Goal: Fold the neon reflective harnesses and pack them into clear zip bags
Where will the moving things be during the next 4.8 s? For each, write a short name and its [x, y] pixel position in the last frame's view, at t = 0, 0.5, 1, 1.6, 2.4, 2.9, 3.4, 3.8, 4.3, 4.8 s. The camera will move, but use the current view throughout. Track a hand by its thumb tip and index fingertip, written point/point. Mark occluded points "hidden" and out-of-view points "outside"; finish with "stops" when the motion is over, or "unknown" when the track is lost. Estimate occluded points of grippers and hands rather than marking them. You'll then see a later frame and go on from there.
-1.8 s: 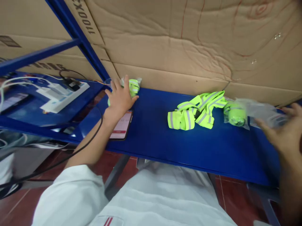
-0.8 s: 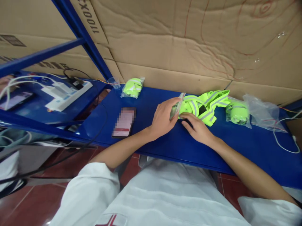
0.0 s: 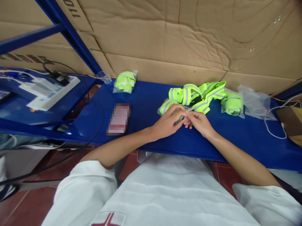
clear zip bag: [168, 107] [175, 109] [177, 108] [175, 108] [178, 111] [177, 114] [183, 110] [178, 111] [164, 86] [243, 81]
neon reflective harness: [166, 107] [169, 107] [172, 106] [172, 106] [173, 109] [173, 112] [179, 107] [178, 109] [208, 85] [206, 90]
left hand: [183, 120]/[187, 118] [185, 121]/[179, 118] [180, 117]/[176, 118] [179, 118]/[176, 120] [169, 103]/[166, 109] [171, 102]/[172, 101] [175, 107]/[176, 96] [168, 95]/[164, 92] [145, 80]/[140, 78] [170, 85]/[161, 76]
right hand: [185, 111]/[184, 120] [183, 117]/[184, 119] [183, 119]/[182, 120] [181, 118]/[181, 122] [184, 119]/[191, 126] [180, 117]/[185, 114] [186, 116]/[185, 111] [185, 117]/[182, 113] [222, 90]/[224, 85] [249, 94]/[264, 84]

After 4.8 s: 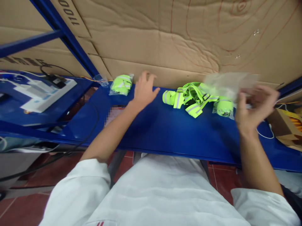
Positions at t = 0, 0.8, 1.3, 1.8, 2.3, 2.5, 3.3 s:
clear zip bag: [230, 85] [248, 98] stops
clear zip bag: [121, 85] [133, 84] [177, 111] [177, 112] [172, 110] [173, 110] [174, 113]
neon reflective harness: [121, 85] [134, 83] [175, 109] [175, 110] [169, 110] [169, 108] [171, 111]
left hand: [164, 88]/[156, 80] [146, 84]/[134, 80] [168, 120]/[178, 118] [179, 127]/[176, 126] [177, 124]/[171, 130] [176, 122]/[173, 125] [172, 121]/[171, 121]
right hand: [235, 97]/[248, 88] [222, 106]/[215, 105] [183, 111]/[182, 114] [185, 113]/[184, 116] [178, 125]/[179, 122] [179, 123]/[179, 124] [181, 119]/[186, 122]

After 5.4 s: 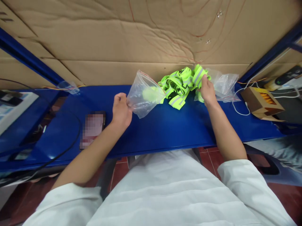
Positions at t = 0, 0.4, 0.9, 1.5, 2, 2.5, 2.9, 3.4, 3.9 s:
clear zip bag: [144, 95] [153, 99] [174, 102] [229, 83] [228, 92] [227, 97] stops
neon reflective harness: [202, 73] [197, 83] [197, 83] [198, 83] [183, 80] [159, 104] stops
clear zip bag: [199, 96] [199, 96] [199, 96] [199, 96] [199, 96] [207, 87] [210, 90] [176, 111] [160, 130]
neon reflective harness: [199, 96] [199, 96] [199, 96] [199, 96] [199, 96] [207, 87] [209, 90] [175, 111] [161, 129]
left hand: [125, 89]/[124, 95] [132, 92]/[131, 98] [149, 103]/[150, 104] [205, 104]/[210, 92] [188, 96]/[189, 89] [206, 99]/[209, 88] [189, 99]/[196, 97] [156, 116]/[162, 118] [160, 141]/[159, 139]

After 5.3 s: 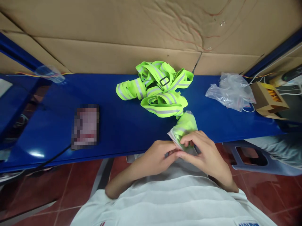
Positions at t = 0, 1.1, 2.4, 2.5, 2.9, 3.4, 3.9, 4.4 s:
clear zip bag: [184, 131] [241, 154] [158, 126] [145, 121] [160, 109] [285, 62] [210, 71] [210, 71]
neon reflective harness: [185, 129] [235, 151] [210, 125] [212, 118] [166, 110] [166, 110] [162, 110] [157, 111]
left hand: [183, 152]/[181, 158] [185, 149]/[177, 122] [121, 128]/[124, 131] [110, 127]/[115, 129] [129, 126]/[130, 119] [178, 142]/[183, 134] [159, 134]/[168, 130] [166, 134]/[175, 118]
right hand: [177, 151]/[182, 147] [266, 126]/[236, 125] [217, 129]/[208, 120] [219, 125]/[209, 117] [176, 131]/[176, 97] [255, 72]/[267, 60] [182, 112]/[175, 101] [170, 114]/[171, 113]

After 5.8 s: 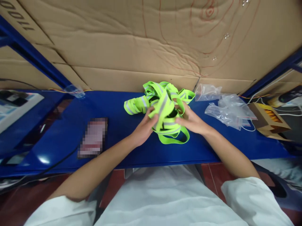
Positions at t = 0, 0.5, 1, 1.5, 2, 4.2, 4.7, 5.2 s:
neon reflective harness: [168, 118] [165, 132] [166, 127] [184, 135] [195, 142] [179, 96] [181, 108] [184, 126]
left hand: [157, 112]/[160, 110] [163, 132]/[166, 121] [156, 127]/[160, 125] [149, 130]/[166, 125] [182, 138]/[172, 129] outside/[8, 44] unknown
right hand: [175, 120]/[171, 102] [176, 129]/[170, 129] [189, 126]/[180, 112] [180, 122]/[173, 116] [182, 123]/[176, 120] unknown

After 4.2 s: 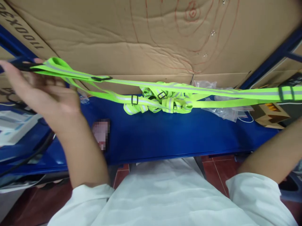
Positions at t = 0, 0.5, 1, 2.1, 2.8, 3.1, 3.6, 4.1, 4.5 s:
neon reflective harness: [175, 94] [176, 107] [178, 121] [181, 123] [179, 125] [178, 124] [176, 128] stops

